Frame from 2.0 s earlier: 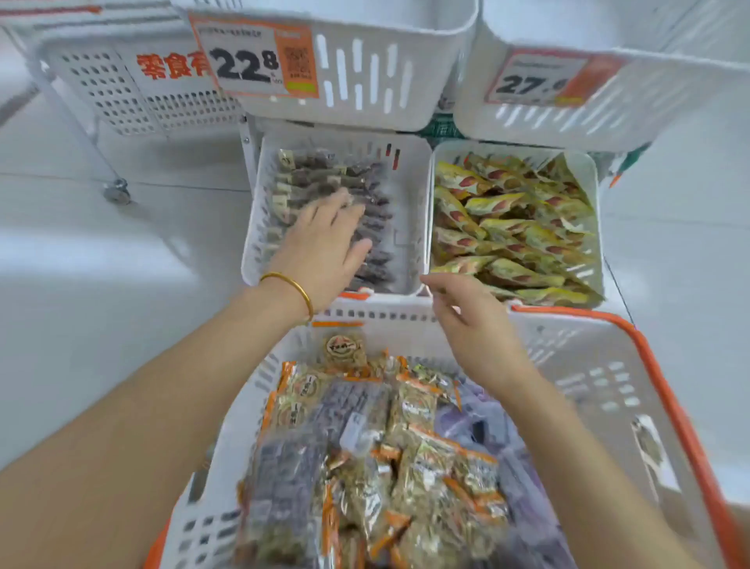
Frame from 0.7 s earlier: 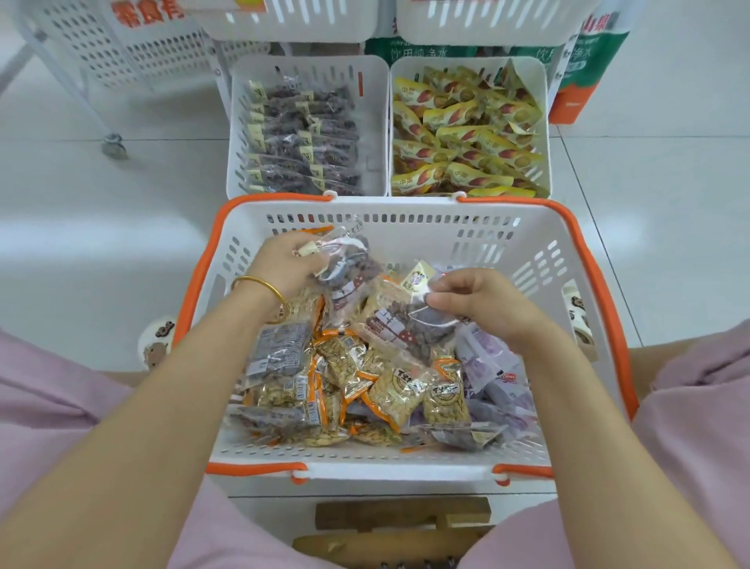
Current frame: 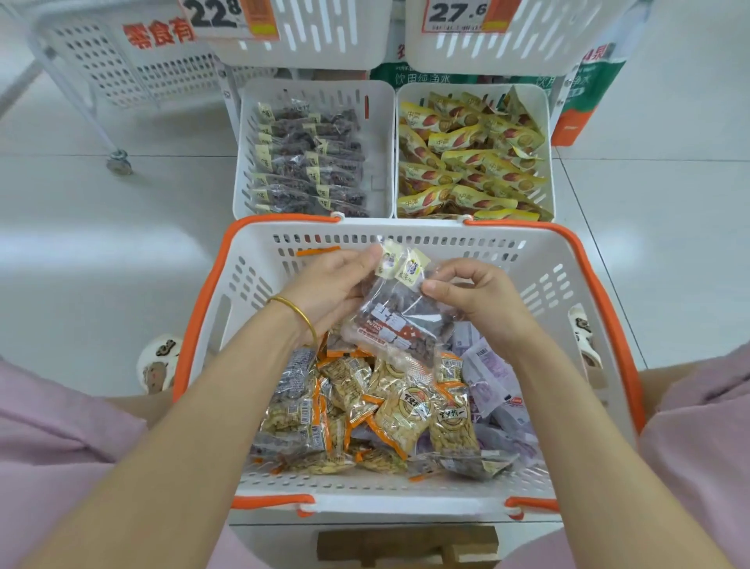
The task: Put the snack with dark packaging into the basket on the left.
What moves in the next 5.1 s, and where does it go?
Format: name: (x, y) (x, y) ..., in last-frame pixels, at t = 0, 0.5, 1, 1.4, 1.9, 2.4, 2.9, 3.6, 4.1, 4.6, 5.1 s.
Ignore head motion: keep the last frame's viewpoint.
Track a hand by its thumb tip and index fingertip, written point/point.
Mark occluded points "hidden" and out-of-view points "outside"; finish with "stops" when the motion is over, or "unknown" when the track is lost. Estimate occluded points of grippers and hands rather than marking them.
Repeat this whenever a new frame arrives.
clear packet of dark snack: (381, 293) (386, 198) (404, 154) (385, 169) (370, 173) (370, 176) (367, 183) (366, 196) (369, 189) stops
clear packet of dark snack: (404, 312) (400, 201) (409, 152) (391, 165) (374, 162) (374, 167) (375, 177) (374, 200) (378, 189) stops
clear packet of dark snack: (295, 373) (295, 373) (295, 373) (295, 373) (295, 373) (295, 373) (295, 373) (295, 373) (295, 373) (295, 373) (304, 347)
clear packet of dark snack: (475, 463) (475, 463) (475, 463) (475, 463) (475, 463) (475, 463) (475, 463) (475, 463) (475, 463) (472, 469) (399, 405)
left hand: (388, 256)/(394, 271) (395, 220)/(382, 168) (358, 215)/(382, 202) (337, 215)/(356, 209) (332, 211)/(351, 208) (325, 197)/(357, 192) (327, 191)/(352, 189) (333, 180)/(347, 185) (371, 294)/(386, 299) (312, 351)/(288, 330) (307, 371)/(311, 325)
right hand: (420, 286)/(431, 289) (392, 225)/(388, 187) (398, 145)/(418, 150) (384, 155)/(418, 159) (368, 160)/(397, 142) (369, 153)/(390, 132) (364, 193)/(385, 177) (368, 191)/(362, 144) (449, 366)/(433, 351) (440, 461)/(446, 460) (405, 352)/(421, 376)

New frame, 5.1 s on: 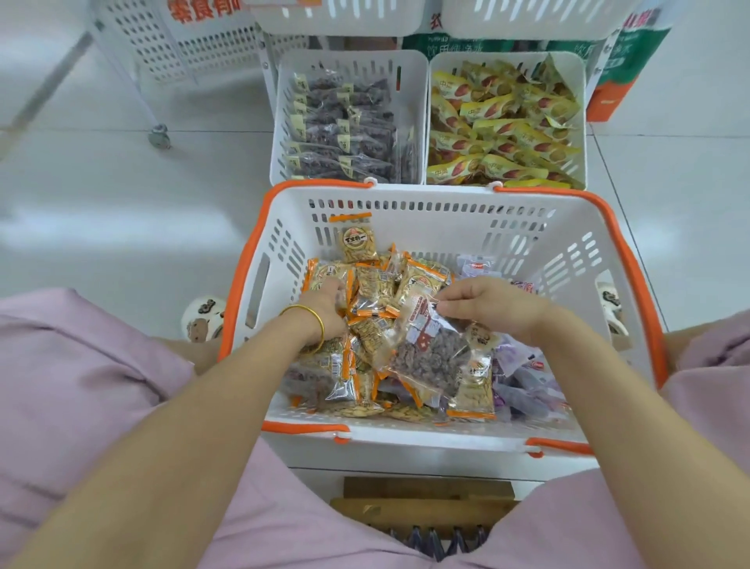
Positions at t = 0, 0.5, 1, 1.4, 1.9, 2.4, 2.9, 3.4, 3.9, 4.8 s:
clear packet of dark snack: (332, 307) (348, 272) (383, 247) (398, 239) (412, 230) (439, 102) (415, 80) (407, 89) (395, 95) (397, 106)
clear packet of dark snack: (429, 348) (422, 312) (465, 281) (451, 274) (432, 238) (446, 106) (422, 83) (414, 86) (411, 91) (410, 110)
clear packet of dark snack: (309, 382) (309, 382) (309, 382) (309, 382) (309, 382) hidden hidden hidden hidden (288, 367)
left hand: (339, 326)/(342, 286) (342, 258)/(351, 256) (362, 226)/(378, 224) (385, 246)/(399, 210) (420, 233)/(395, 205) (379, 102)/(374, 90) (384, 121)/(384, 103) (377, 124)/(370, 122) (379, 121)/(381, 90) (297, 233)/(310, 220)
right hand: (434, 306)/(449, 325) (438, 270)/(445, 286) (482, 231)/(481, 241) (477, 232)/(473, 240) (498, 185)/(500, 187) (444, 92)/(473, 94) (412, 69)/(451, 56) (404, 84)/(431, 57) (401, 122)/(408, 94) (310, 372)/(330, 360)

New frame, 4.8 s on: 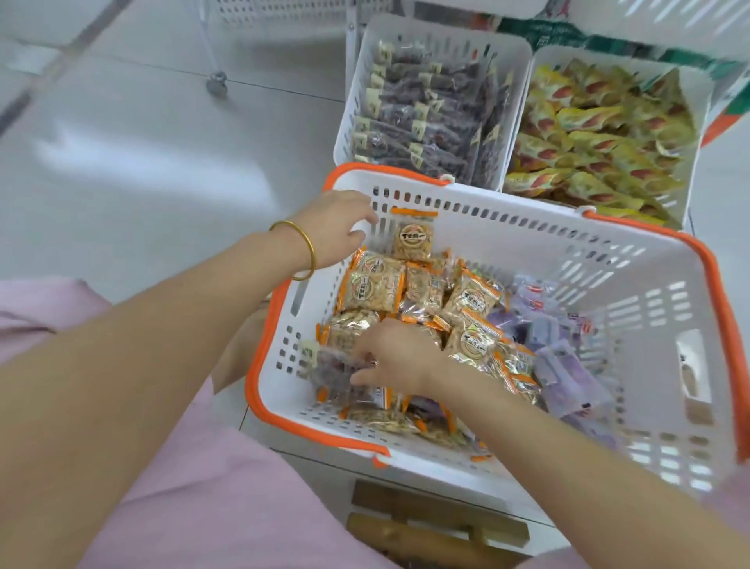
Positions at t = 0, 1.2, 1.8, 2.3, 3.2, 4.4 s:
clear packet of dark snack: (335, 373) (500, 119) (496, 26) (486, 39) (490, 46) (488, 53)
left hand: (361, 223)/(376, 211) (480, 157)/(494, 82) (465, 97)/(458, 61) (460, 100)/(460, 64) (457, 90)/(483, 32) (464, 68)/(483, 23)
right hand: (347, 375)/(369, 364) (502, 147)/(512, 70) (502, 62)/(504, 25) (492, 57)/(501, 35) (493, 69)/(499, 38) (480, 102)/(489, 110)

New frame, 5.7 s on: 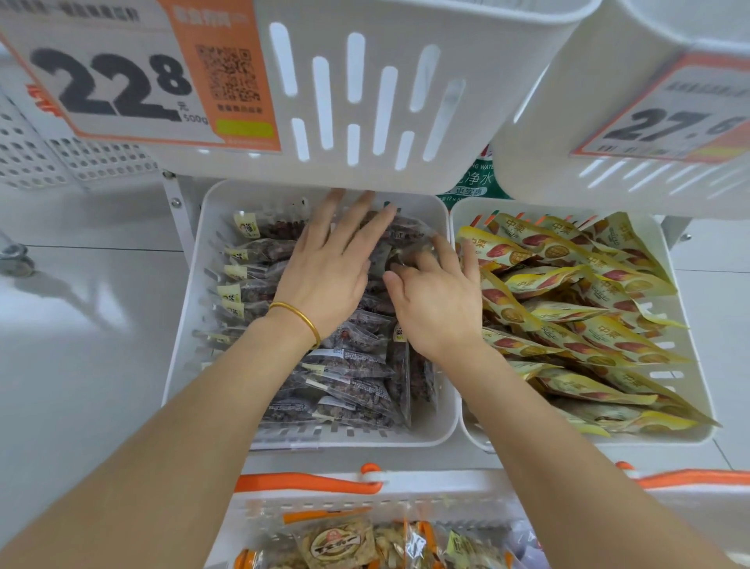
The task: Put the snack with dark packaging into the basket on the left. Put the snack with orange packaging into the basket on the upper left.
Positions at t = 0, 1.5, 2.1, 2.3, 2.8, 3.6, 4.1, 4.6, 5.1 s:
orange-edged snack packet: (334, 541) (334, 541) (334, 541) (334, 541) (316, 545) (431, 438) outside hidden hidden
left hand: (357, 255)/(378, 203) (368, 262)/(371, 211) outside outside/(262, 541) (312, 518)/(289, 501) (491, 402)/(421, 269) (124, 124)/outside (6, 193)/outside outside/(219, 533)
right hand: (392, 266)/(399, 278) (385, 260)/(404, 227) outside outside outside unknown

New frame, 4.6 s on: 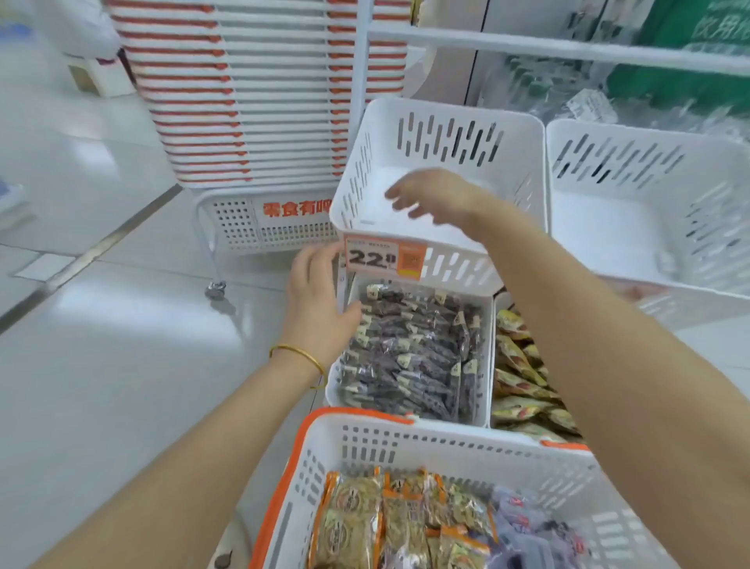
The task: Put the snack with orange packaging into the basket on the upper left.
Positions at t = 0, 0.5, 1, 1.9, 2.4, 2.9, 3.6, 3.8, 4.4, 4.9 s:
orange-edged snack packet: (403, 528) (403, 528) (403, 528) (439, 499) (458, 450) (443, 159) (373, 219) stops
orange-edged snack packet: (459, 551) (459, 551) (451, 567) (489, 538) (472, 454) (452, 155) (377, 216) stops
orange-edged snack packet: hidden hidden hidden hidden outside outside outside outside outside (441, 557)
left hand: (354, 296)/(339, 240) (376, 477)/(372, 433) outside/(416, 505) (463, 488)/(441, 467) (469, 467)/(450, 410) (383, 240)/(345, 187) (377, 270)/(340, 204) (374, 295)/(341, 234) outside/(420, 514) outside/(441, 507)
right hand: (402, 193)/(388, 199) (451, 538)/(451, 535) outside/(466, 516) (495, 526)/(500, 517) (479, 430)/(496, 399) (443, 158)/(456, 139) (400, 207)/(387, 201) (444, 218)/(422, 183) (479, 534)/(473, 489) outside/(475, 545)

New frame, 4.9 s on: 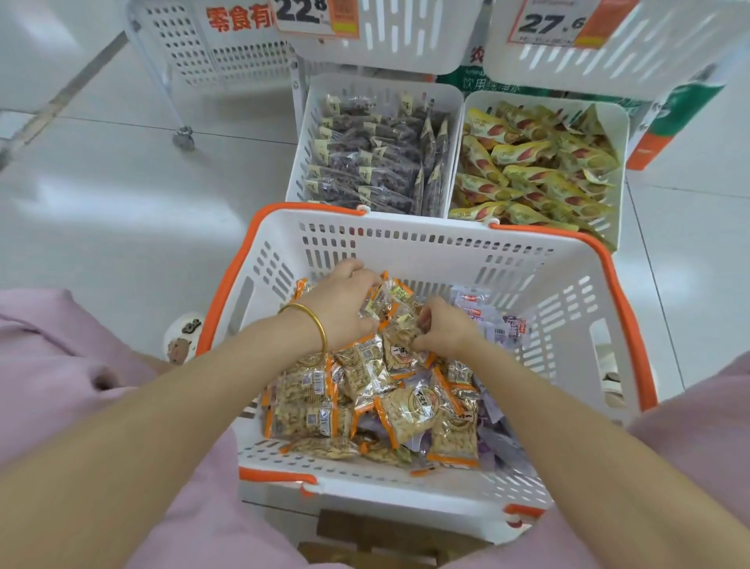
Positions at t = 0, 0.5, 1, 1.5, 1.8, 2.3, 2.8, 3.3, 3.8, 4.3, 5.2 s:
orange-edged snack packet: (375, 300) (378, 298) (376, 298) (371, 300) (388, 265) (384, 177) (380, 161) (359, 164) (402, 130) (394, 7) outside
orange-edged snack packet: (404, 340) (401, 337) (390, 334) (395, 310) (405, 244) (422, 182) (451, 159) (460, 146) (421, 159) (417, 56) outside
left hand: (380, 319)/(382, 273) (384, 315)/(383, 272) (379, 313)/(377, 272) (362, 287)/(351, 260) (394, 237)/(408, 243) (393, 165)/(411, 150) (377, 160)/(385, 147) (361, 165)/(339, 135) (377, 82)/(390, 108) (402, 65)/outside (314, 10)/outside
right hand: (414, 344)/(424, 323) (388, 351)/(413, 342) (382, 357)/(398, 328) (387, 331)/(406, 302) (401, 255)/(427, 229) (414, 198)/(423, 152) (431, 138)/(421, 145) (451, 133)/(454, 138) (423, 129)/(425, 121) outside outside

